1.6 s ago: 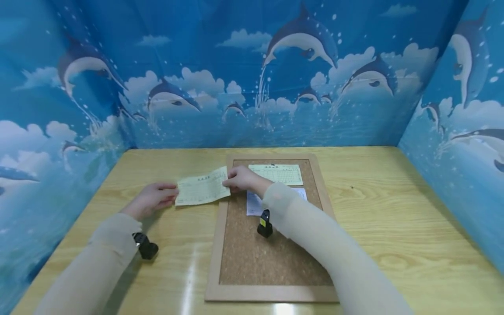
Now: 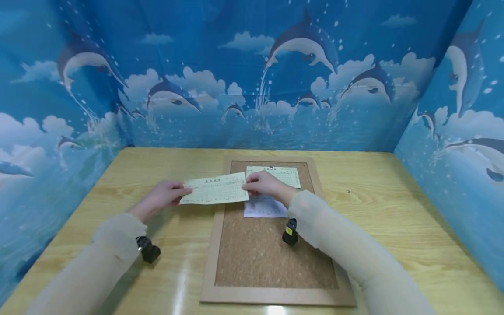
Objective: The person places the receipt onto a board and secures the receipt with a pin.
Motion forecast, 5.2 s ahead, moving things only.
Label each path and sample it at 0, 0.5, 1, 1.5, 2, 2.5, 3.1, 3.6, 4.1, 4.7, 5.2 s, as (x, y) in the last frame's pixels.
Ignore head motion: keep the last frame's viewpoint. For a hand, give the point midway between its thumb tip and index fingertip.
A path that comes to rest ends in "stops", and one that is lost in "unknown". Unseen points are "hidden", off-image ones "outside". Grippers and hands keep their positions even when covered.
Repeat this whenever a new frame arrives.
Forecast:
pale green paper receipt: (214, 190) (224, 192) (235, 197) (244, 198) (250, 201) (255, 202) (260, 210) (265, 216) (274, 230) (274, 235) (276, 236)
left hand: (184, 194) (191, 198) (203, 202) (213, 200) (219, 200) (222, 202) (227, 212) (231, 218) (240, 231) (237, 229) (254, 258)
right hand: (244, 189) (252, 188) (264, 190) (275, 195) (280, 198) (284, 200) (290, 208) (296, 214) (303, 225) (308, 231) (303, 229)

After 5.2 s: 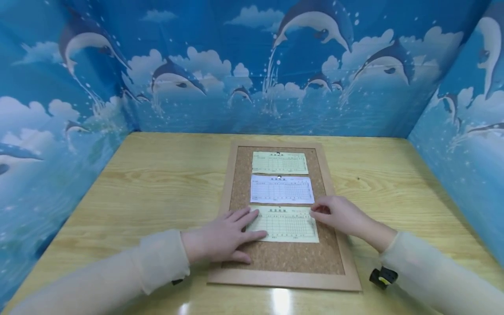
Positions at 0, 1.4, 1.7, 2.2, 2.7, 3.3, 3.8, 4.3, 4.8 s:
right hand: (310, 217) (306, 231) (307, 225) (328, 199) (361, 177) (357, 177) stops

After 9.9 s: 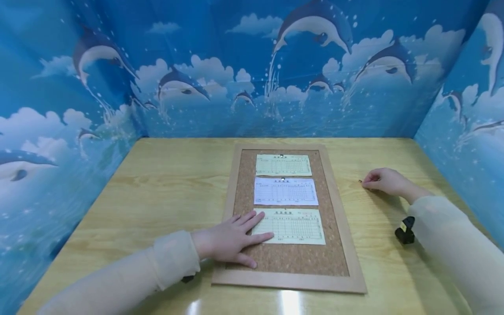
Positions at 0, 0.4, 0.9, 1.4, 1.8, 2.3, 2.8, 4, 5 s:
small metal thumbtack: (361, 181) (357, 180) (358, 181) (357, 183) (359, 183) (358, 183) (351, 182) (332, 186) (309, 190)
right hand: (363, 186) (358, 178) (357, 182) (357, 182) (359, 183) (359, 184) (353, 184) (333, 187) (309, 191)

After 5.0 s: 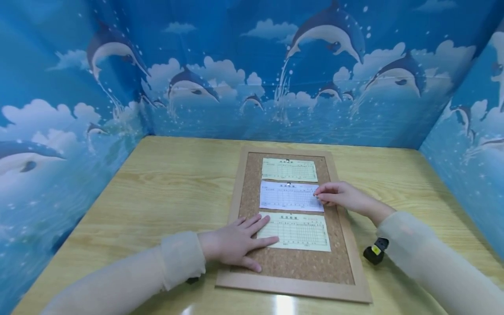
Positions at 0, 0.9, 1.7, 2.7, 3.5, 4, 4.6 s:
small metal thumbtack: (316, 195) (296, 207) (291, 211) stops
right hand: (316, 197) (295, 208) (290, 211) stops

